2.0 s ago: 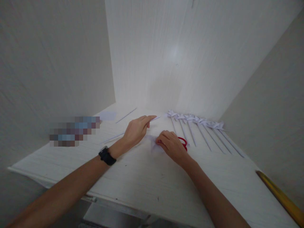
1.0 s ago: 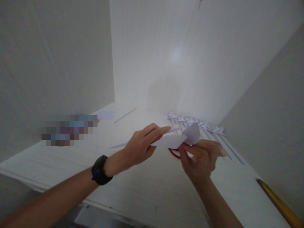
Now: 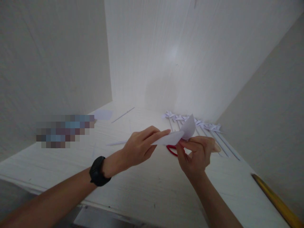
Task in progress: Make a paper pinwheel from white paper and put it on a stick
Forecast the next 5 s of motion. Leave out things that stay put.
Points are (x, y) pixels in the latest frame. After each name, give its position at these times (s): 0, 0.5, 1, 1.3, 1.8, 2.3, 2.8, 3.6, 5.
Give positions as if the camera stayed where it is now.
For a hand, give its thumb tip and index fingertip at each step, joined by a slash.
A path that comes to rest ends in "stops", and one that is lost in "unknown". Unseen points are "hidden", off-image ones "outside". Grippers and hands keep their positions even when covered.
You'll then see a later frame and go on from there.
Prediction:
right hand: (177, 140)/(179, 143) (185, 138)/(185, 144) (183, 137)/(183, 141) (181, 136)/(182, 137) (182, 134)/(183, 135) (183, 135)/(185, 134) (180, 135)/(183, 135) stops

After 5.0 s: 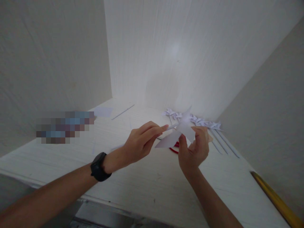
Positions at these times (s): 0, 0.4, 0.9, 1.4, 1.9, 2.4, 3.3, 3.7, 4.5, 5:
white paper pinwheel: (181, 130) (177, 131) (179, 135) (179, 135) (167, 115) (160, 98) (175, 110) (174, 108) (161, 99) (171, 101)
thin white paper stick: (143, 137) (144, 137) (145, 138) (145, 139) (138, 138) (142, 138) (155, 137) (155, 135) (163, 124) (172, 124)
left hand: (158, 135)/(169, 127) (157, 136)/(169, 129) (156, 137)/(170, 134) (156, 138)/(169, 135) (151, 124)/(158, 122) (153, 114)/(155, 110) (174, 116)/(172, 112) (169, 110)/(171, 111) (161, 137)/(159, 135) (158, 147)/(163, 138)
right hand: (181, 131)/(183, 135) (178, 134)/(179, 137) (178, 134)/(177, 137) (179, 136)/(178, 139) (176, 126)/(175, 130) (132, 162)/(134, 156) (144, 147)/(144, 149) (144, 147)/(144, 149) (163, 133)/(160, 135) (174, 132)/(172, 133)

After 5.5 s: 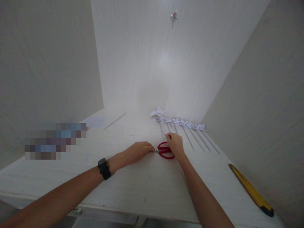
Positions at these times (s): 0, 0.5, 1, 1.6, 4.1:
white paper pinwheel: (158, 113) (157, 118) (144, 123) (148, 110) (156, 119)
thin white paper stick: (163, 129) (162, 131) (156, 133) (159, 125) (160, 128)
red-handled scissors: (162, 150) (163, 158) (163, 160) (161, 163) (159, 166)
left hand: (151, 151)/(155, 152) (147, 149)/(153, 151) (162, 171)/(169, 156) (158, 176)/(168, 163) unknown
right hand: (168, 135)/(166, 138) (167, 137)/(166, 139) (166, 139)/(164, 140) (168, 133)/(166, 134) (158, 138)/(156, 139)

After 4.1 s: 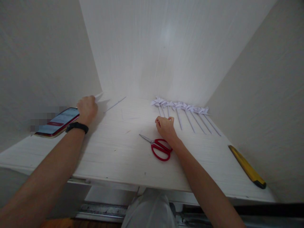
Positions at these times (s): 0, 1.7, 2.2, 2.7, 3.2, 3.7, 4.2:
square white paper sheet: hidden (149, 117) (150, 118) (145, 126) (147, 127) stops

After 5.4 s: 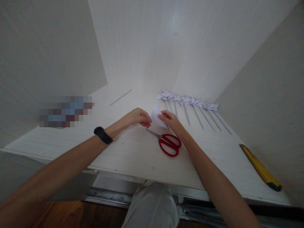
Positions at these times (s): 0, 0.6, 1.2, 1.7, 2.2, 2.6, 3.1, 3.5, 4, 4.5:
square white paper sheet: (158, 116) (157, 117) (157, 110) (154, 111) (159, 118) (160, 115) stops
left hand: (154, 123)/(152, 124) (152, 122)/(149, 123) (150, 116)/(148, 117) (147, 107)/(146, 109) (150, 114)/(151, 113) (152, 110)/(151, 110) (152, 106)/(154, 112) (152, 109)/(152, 113) (154, 111)/(153, 114) (154, 112)/(152, 114)
right hand: (157, 116)/(157, 116) (158, 118)/(159, 118) (159, 116)/(161, 119) (170, 105)/(161, 116) (161, 111)/(158, 113) (161, 112)/(159, 113) stops

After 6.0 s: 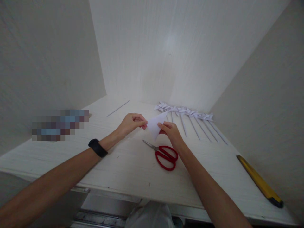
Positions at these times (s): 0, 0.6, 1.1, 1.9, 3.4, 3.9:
square white paper sheet: (156, 124) (155, 121) (153, 116) (156, 124) (149, 118) (153, 119)
left hand: (149, 122)/(147, 124) (148, 119)/(146, 122) (145, 116)/(145, 118) (148, 121)/(147, 123) (150, 123)/(148, 124) (152, 124)/(150, 125)
right hand: (157, 123)/(158, 129) (155, 124)/(155, 130) (154, 126)/(154, 131) (166, 118)/(163, 123) (155, 125)/(158, 128) (151, 126)/(153, 127)

